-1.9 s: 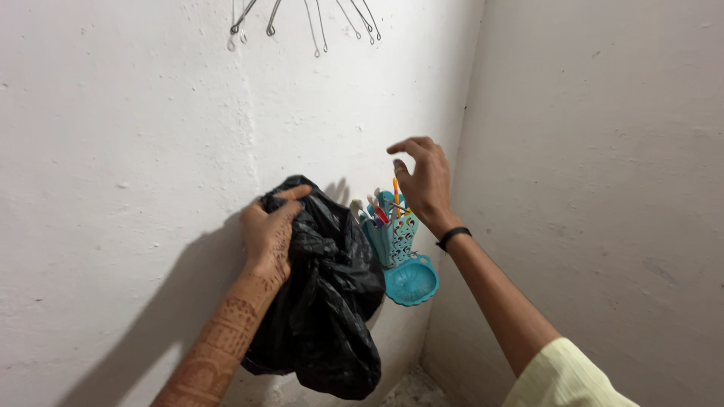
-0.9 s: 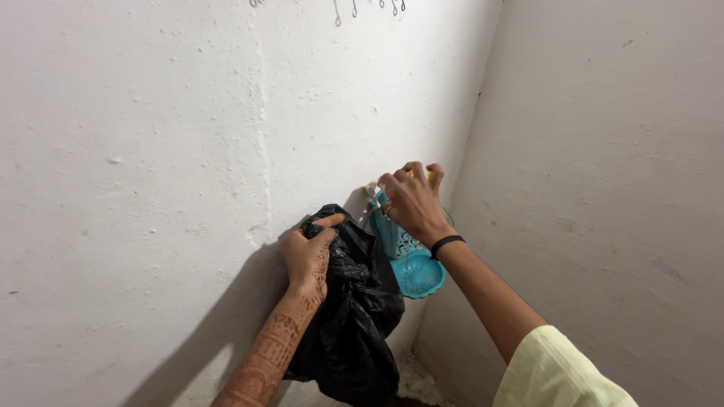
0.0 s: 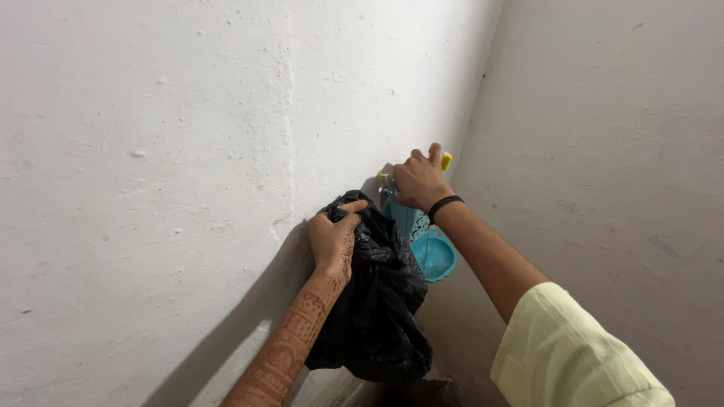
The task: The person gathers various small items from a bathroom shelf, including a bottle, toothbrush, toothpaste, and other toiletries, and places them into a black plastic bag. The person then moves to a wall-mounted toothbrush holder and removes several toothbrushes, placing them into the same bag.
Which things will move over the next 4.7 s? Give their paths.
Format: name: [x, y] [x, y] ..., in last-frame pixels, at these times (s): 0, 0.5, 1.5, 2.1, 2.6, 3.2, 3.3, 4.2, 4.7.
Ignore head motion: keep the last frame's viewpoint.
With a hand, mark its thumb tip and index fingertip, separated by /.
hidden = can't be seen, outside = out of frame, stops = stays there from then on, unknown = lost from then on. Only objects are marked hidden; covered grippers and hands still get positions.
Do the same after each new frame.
black plastic bag: [371, 288] [381, 288] [374, 290] [369, 291] [367, 295] [361, 309] [363, 316] [355, 346] [363, 346]
peach toothbrush: hidden hidden [400, 183] [401, 173] [417, 150] [408, 203] [408, 217] [411, 253] hidden
left hand: [357, 221]/[363, 205] [368, 218]/[374, 200] [359, 219]/[365, 202] [353, 221]/[360, 206] [351, 224]/[357, 209] [350, 237]/[354, 221] [351, 247]/[356, 232] [345, 280]/[351, 268] [348, 281]/[354, 268]
right hand: [399, 187]/[411, 194] [413, 196]/[413, 186] [406, 173]/[406, 175] [408, 147]/[409, 156] [445, 120]/[440, 129] [407, 178]/[382, 178] [411, 199]/[382, 193] [422, 248]/[419, 237] [391, 275]/[388, 263]

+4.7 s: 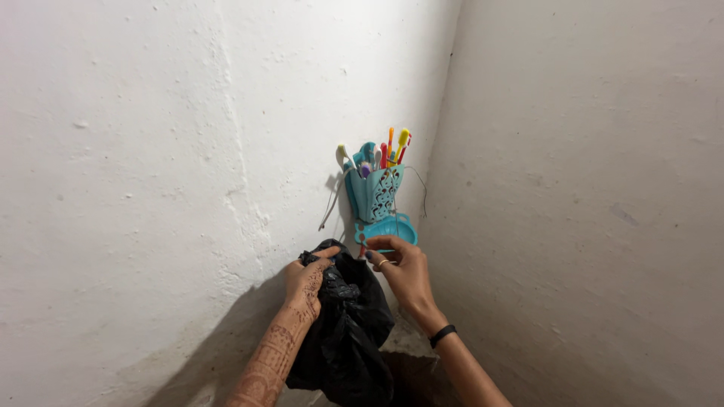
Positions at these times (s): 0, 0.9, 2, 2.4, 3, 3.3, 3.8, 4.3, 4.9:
black plastic bag: [345, 323] [328, 309] [335, 285] [324, 304] [321, 308] [327, 303] [336, 293] [345, 324] [399, 347]
left hand: [330, 260]/[338, 247] [316, 248]/[321, 235] [327, 222]/[334, 211] [312, 245]/[319, 234] [306, 254]/[313, 243] [315, 241]/[322, 230] [326, 222]/[333, 211] [337, 251]/[344, 238] [393, 269]/[401, 256]
right hand: [371, 254]/[368, 242] [408, 208]/[400, 196] [403, 185]/[377, 168] [408, 191]/[381, 183] [405, 204]/[403, 177] [377, 214]/[368, 182] [376, 219]/[363, 197] [389, 246]/[378, 229] [408, 288]/[414, 268]

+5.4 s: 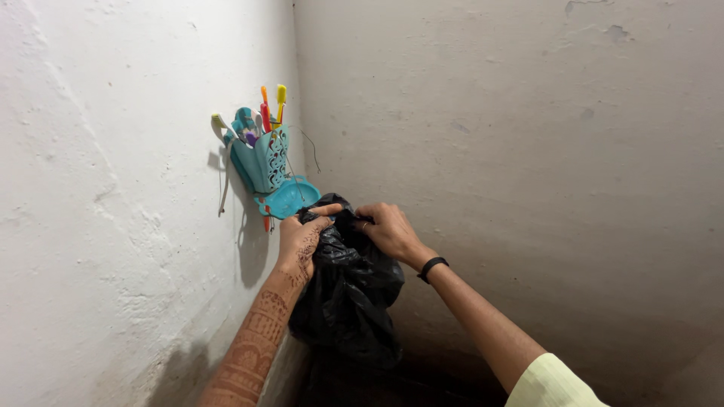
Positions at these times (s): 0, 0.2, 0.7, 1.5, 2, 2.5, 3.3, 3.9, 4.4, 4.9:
black plastic bag: [348, 284] [361, 292] [399, 311] [426, 321] [356, 314] [318, 271] [282, 236] hidden hidden hidden
left hand: [330, 220]/[338, 207] [342, 235]/[355, 225] [392, 256]/[402, 244] [410, 271]/[423, 255] [344, 266]/[353, 252] [297, 234]/[305, 224] [255, 204]/[261, 195] unknown
right hand: [358, 225]/[355, 223] [372, 228]/[368, 224] [412, 237]/[408, 235] [436, 243]/[428, 237] [380, 243]/[374, 231] [338, 195]/[332, 183] [276, 157]/[272, 126] [277, 133]/[277, 101] [256, 142]/[234, 115] [279, 148]/[259, 119]

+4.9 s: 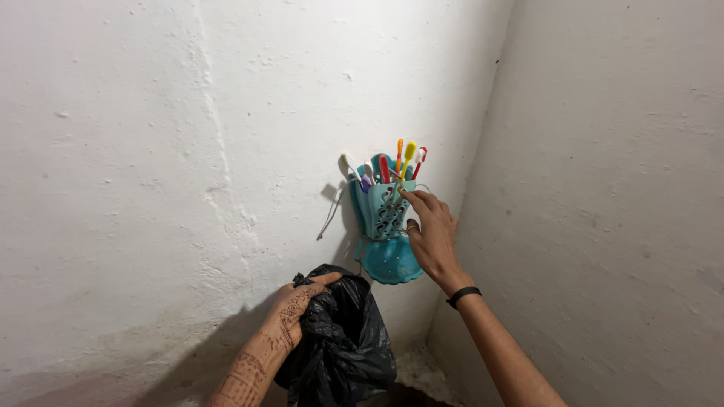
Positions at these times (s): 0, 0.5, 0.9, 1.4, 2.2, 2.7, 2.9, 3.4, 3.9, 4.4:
black plastic bag: hidden hidden [337, 355] [326, 352] [314, 348] [323, 341] [326, 345] [351, 331] [374, 322] [364, 333]
right hand: [413, 226]/[402, 193] [412, 248]/[403, 231] [385, 286]/[384, 253] [370, 260]/[359, 235] [360, 238]/[368, 209] [354, 231]/[350, 220] [387, 209]/[408, 195] [388, 195]/[392, 199] [442, 193]/[441, 182] [435, 184]/[425, 174]

